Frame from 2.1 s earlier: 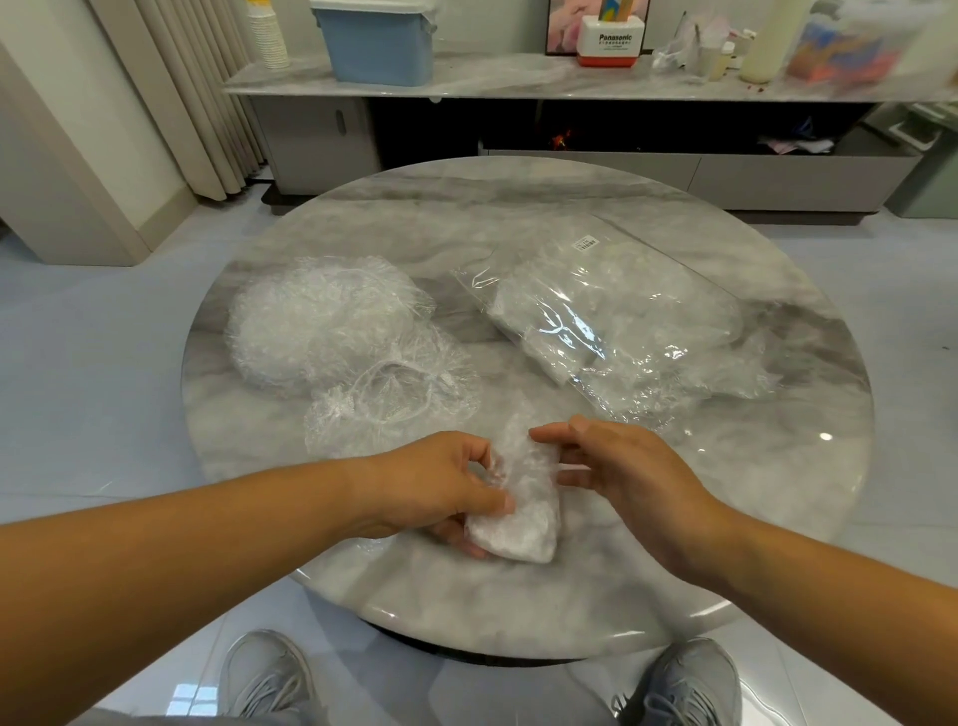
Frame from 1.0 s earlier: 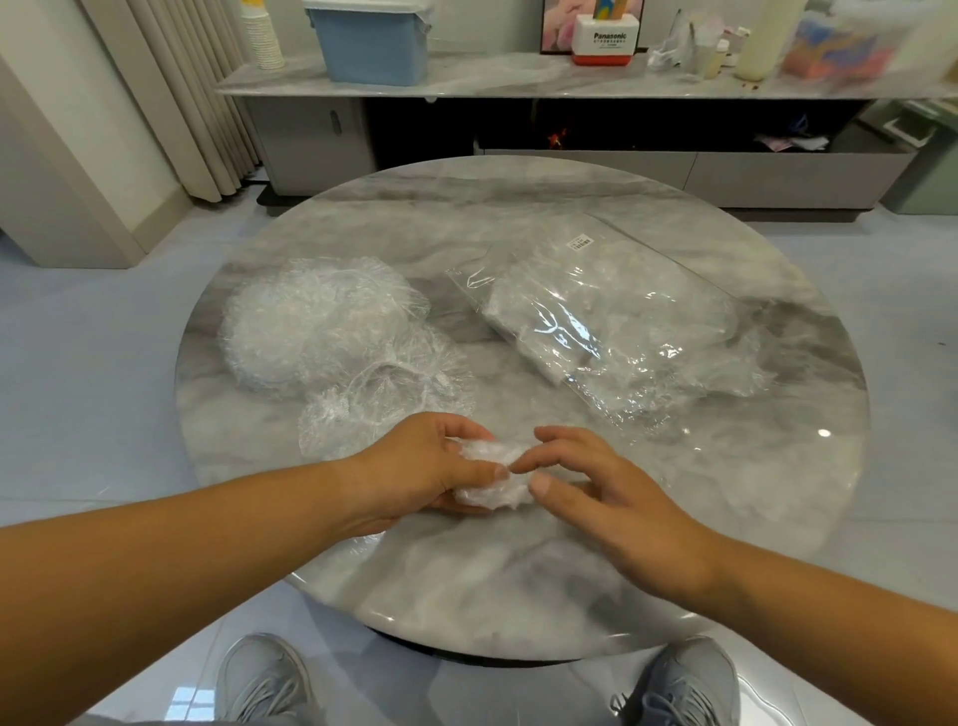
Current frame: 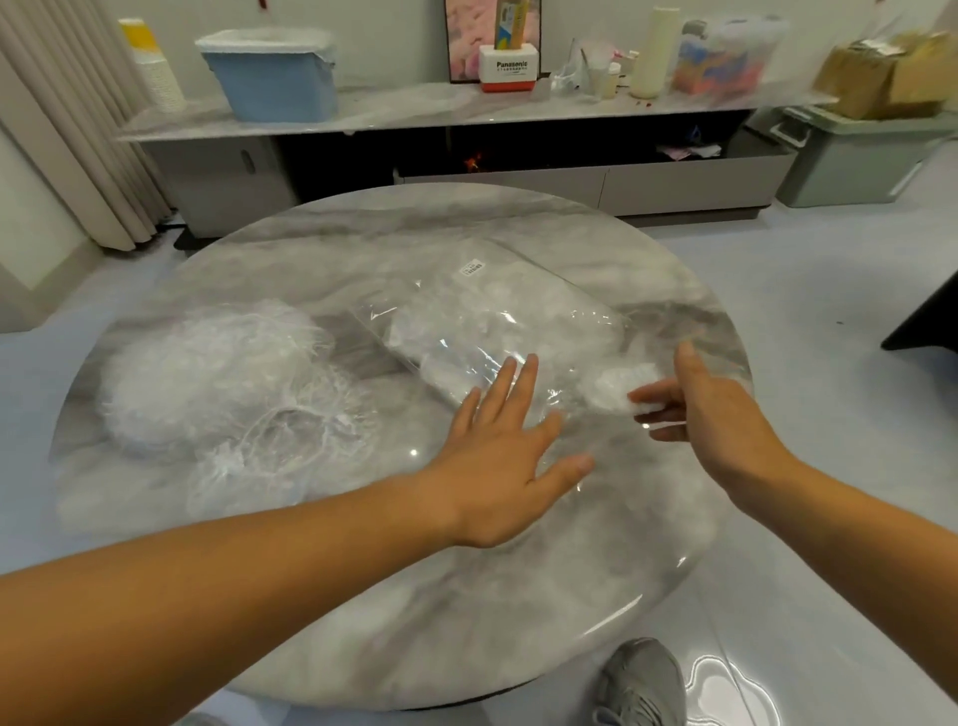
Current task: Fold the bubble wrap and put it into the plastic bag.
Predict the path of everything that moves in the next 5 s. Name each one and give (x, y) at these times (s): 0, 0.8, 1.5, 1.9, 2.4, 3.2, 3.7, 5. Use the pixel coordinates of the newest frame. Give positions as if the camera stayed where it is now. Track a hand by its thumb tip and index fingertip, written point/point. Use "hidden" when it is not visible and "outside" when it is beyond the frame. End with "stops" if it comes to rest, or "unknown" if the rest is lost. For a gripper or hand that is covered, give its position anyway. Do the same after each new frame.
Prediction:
clear crinkled plastic wrap: (281, 446) (281, 446) (281, 446) (281, 446) (281, 446) (284, 457) (271, 466) (344, 533)
clear plastic bag with label: (501, 337) (492, 338) (474, 349) (468, 347) (488, 359) stops
left hand: (585, 458)/(563, 402) (551, 481)/(531, 387) (513, 497)/(511, 405) (516, 502)/(517, 407) (494, 489)/(511, 434) (265, 502)/(265, 510) (268, 548)/(297, 517) (316, 608)/(343, 553)
right hand: (684, 343)/(627, 400) (584, 342)/(506, 391) (578, 328)/(514, 373) (566, 299)/(482, 350) (596, 345)/(563, 399) (351, 460)/(371, 475) (303, 519)/(307, 489) (379, 549)/(376, 571)

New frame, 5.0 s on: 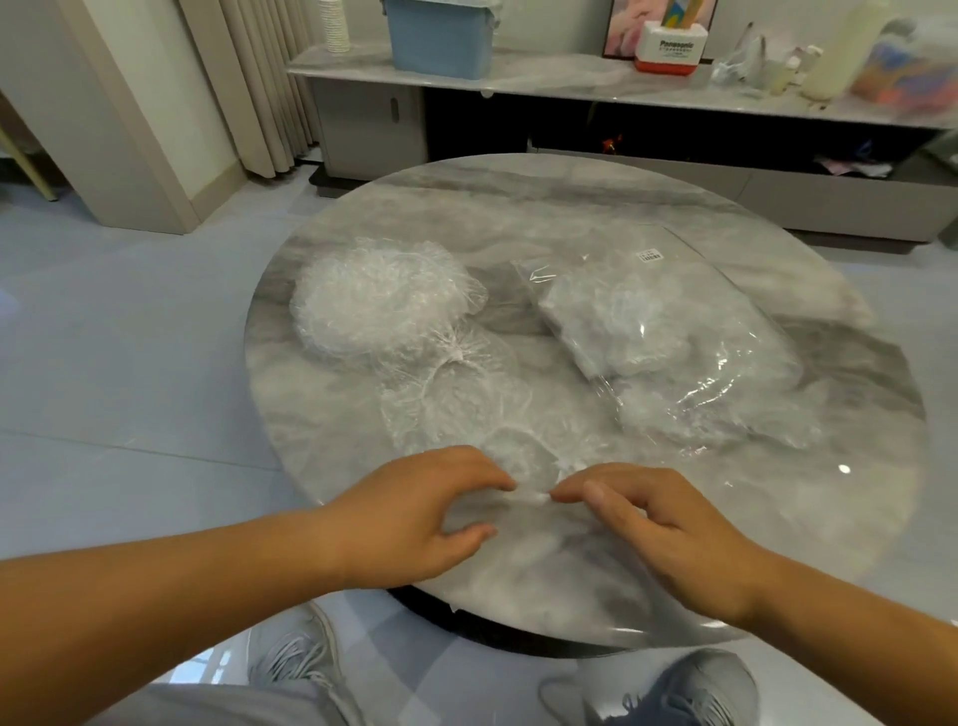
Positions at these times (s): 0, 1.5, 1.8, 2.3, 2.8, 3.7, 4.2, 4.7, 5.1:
clear crinkled plastic wrap: (516, 467) (518, 469) (520, 476) (531, 487) (536, 491) (497, 515) (492, 522) (475, 518) (529, 512)
left hand: (496, 526)/(517, 484) (498, 419)/(466, 398) (514, 418)/(481, 382) (523, 496)/(521, 409) (522, 497)/(523, 416) (529, 492)/(502, 455) (481, 496)/(428, 486) (488, 493)/(463, 487) (511, 470)/(528, 480)
right hand: (585, 486)/(552, 507) (558, 524)/(552, 533) (571, 512)/(560, 529) (553, 423)/(537, 449) (576, 430)/(542, 416) (553, 580)/(552, 556) (544, 587)/(525, 553) (522, 572)/(502, 554) (565, 560)/(541, 535)

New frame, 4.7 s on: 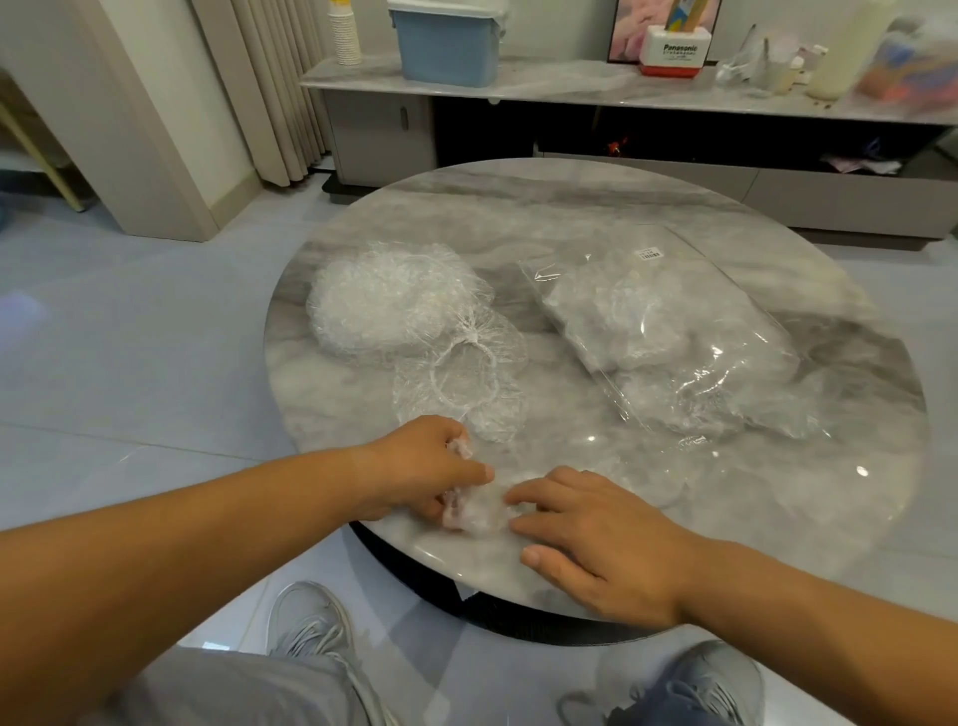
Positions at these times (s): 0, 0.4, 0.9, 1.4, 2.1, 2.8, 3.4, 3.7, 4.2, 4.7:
clear crinkled plastic wrap: (479, 497) (528, 492) (541, 492) (540, 509) (563, 470) (552, 476) (538, 463) (562, 437) (777, 392) (759, 394)
left hand: (492, 478)/(470, 473) (514, 456)/(530, 466) (525, 466)/(540, 458) (544, 502)/(536, 464) (559, 475)/(568, 462) (545, 462)/(571, 460) (546, 458)/(548, 433) (564, 433)/(554, 411) (720, 425)/(721, 415) (737, 471)/(686, 376)
right hand: (523, 548)/(506, 535) (564, 537)/(542, 516) (570, 553)/(559, 538) (580, 569)/(561, 535) (620, 397)/(580, 414) (588, 488)/(562, 445) (583, 486)/(561, 452) (611, 425)/(571, 437) (873, 342)/(802, 393) (872, 359)/(769, 392)

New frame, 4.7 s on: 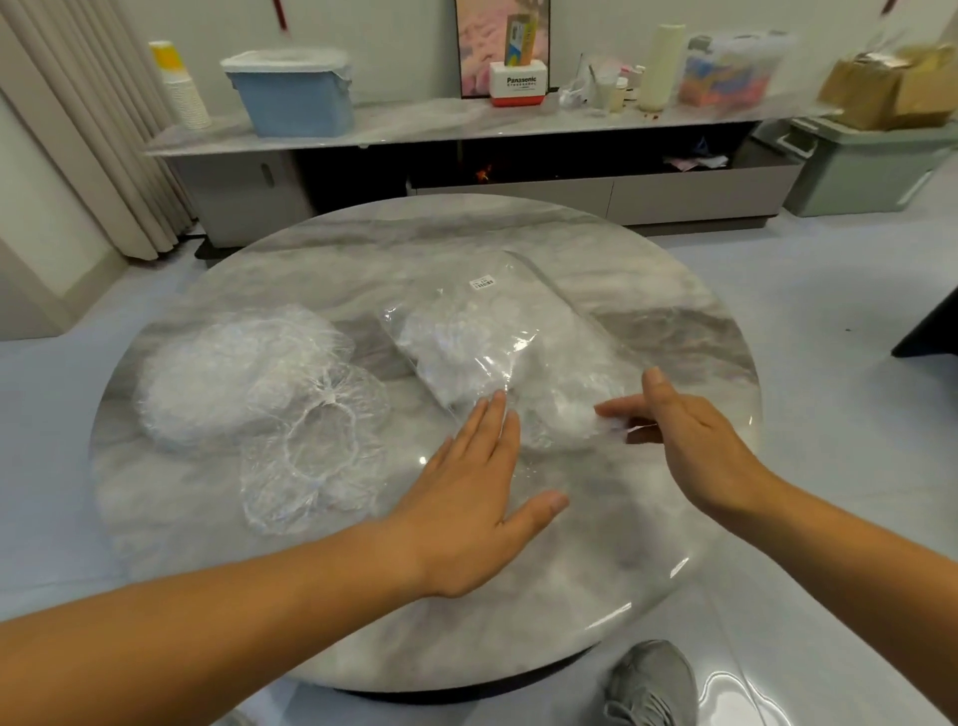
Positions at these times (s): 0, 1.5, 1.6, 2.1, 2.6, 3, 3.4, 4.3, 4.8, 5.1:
clear crinkled plastic wrap: (314, 449) (314, 449) (314, 449) (314, 449) (315, 445) (341, 468) (343, 462) (366, 490) stops
clear plastic bag with label: (506, 352) (480, 362) (474, 360) (485, 366) stops
left hand: (560, 499)/(518, 406) (540, 510)/(530, 407) (535, 505)/(523, 407) (492, 489)/(511, 440) (298, 521)/(305, 518) (324, 597)/(346, 568) (301, 586)/(332, 556) (338, 516)/(306, 492) (346, 509)/(295, 419) (351, 513)/(317, 435)
right hand: (657, 363)/(594, 406) (590, 297)/(502, 344) (575, 291)/(495, 341) (582, 341)/(554, 378) (383, 459)/(383, 439) (355, 560)/(368, 563) (374, 551)/(371, 535) (385, 506)/(383, 491) (387, 514)/(381, 473) (358, 465)/(364, 466)

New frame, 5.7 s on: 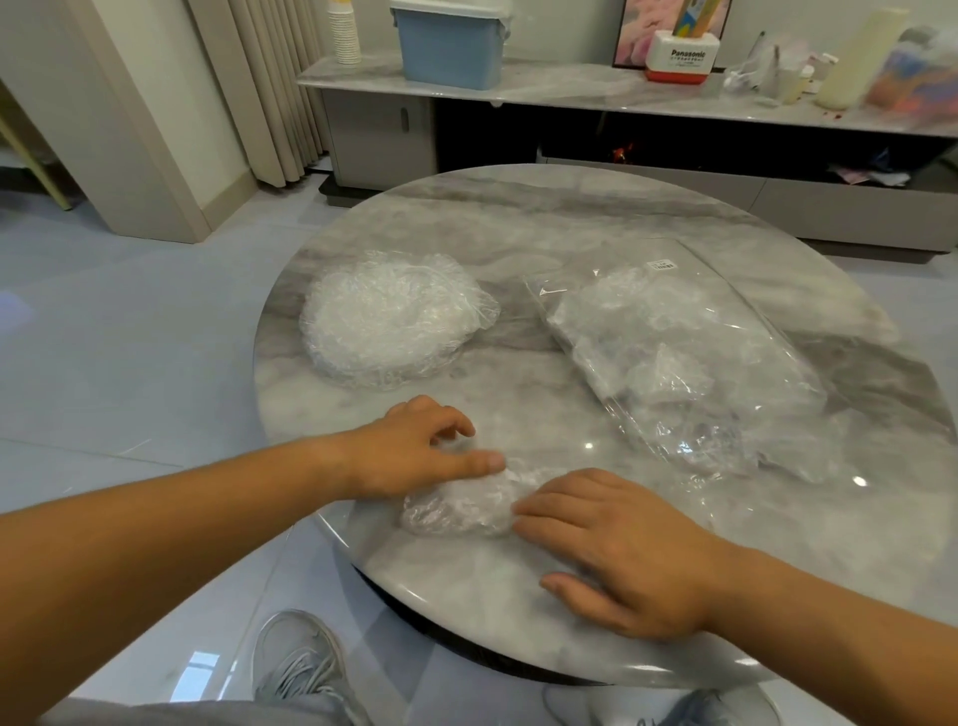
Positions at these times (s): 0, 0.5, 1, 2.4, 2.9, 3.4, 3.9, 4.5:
clear crinkled plastic wrap: (476, 501) (470, 491) (475, 491) (526, 508) (538, 467) (542, 470) (530, 489) (589, 458)
left hand: (509, 471)/(482, 440) (482, 481)/(428, 460) (490, 450)/(464, 454) (523, 504)/(511, 482) (533, 480)/(541, 465) (530, 479)/(543, 472) (551, 431)/(546, 479) (559, 464)/(562, 427)
right hand: (544, 572)/(518, 522) (532, 542)/(512, 495) (502, 554)/(480, 519) (572, 533)/(551, 496) (627, 400)/(565, 426) (601, 446)/(550, 433) (569, 565)/(532, 467) (621, 436)/(583, 454)

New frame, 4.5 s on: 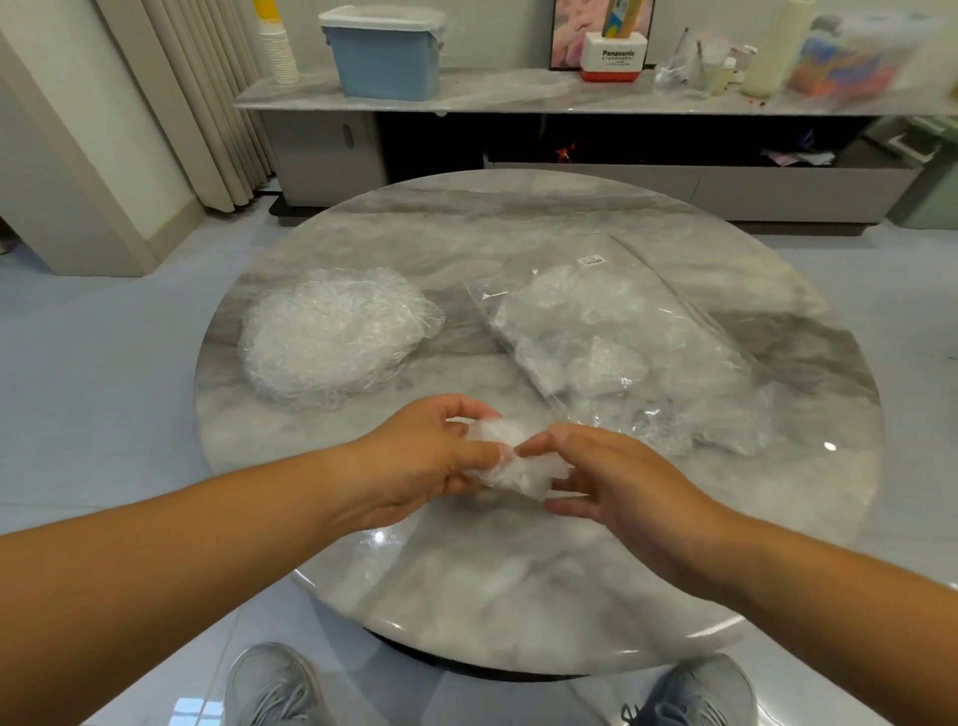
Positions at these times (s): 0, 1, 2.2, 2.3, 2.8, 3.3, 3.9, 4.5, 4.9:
clear crinkled plastic wrap: (513, 457) (709, 410) hidden hidden hidden hidden hidden hidden hidden
clear crinkled plastic wrap: hidden hidden hidden hidden hidden (388, 321) (408, 352) (452, 413) (482, 460)
clear plastic bag with label: (614, 352) (639, 342) (601, 347) stops
left hand: (499, 465)/(501, 428) (683, 476)/(634, 390) (622, 489)/(625, 420) (612, 472)/(621, 421) (387, 362)/(379, 355) (409, 376)/(396, 331) (431, 449)/(428, 402) (449, 559)/(473, 485) (459, 577)/(477, 539)
right hand: (543, 432)/(513, 454) (815, 355)/(703, 391) (689, 356)/(655, 400) (707, 346)/(682, 407) (457, 452)/(454, 432) (520, 435)/(519, 415) (516, 469)/(508, 455) (516, 530)/(489, 489) (533, 573)/(512, 540)

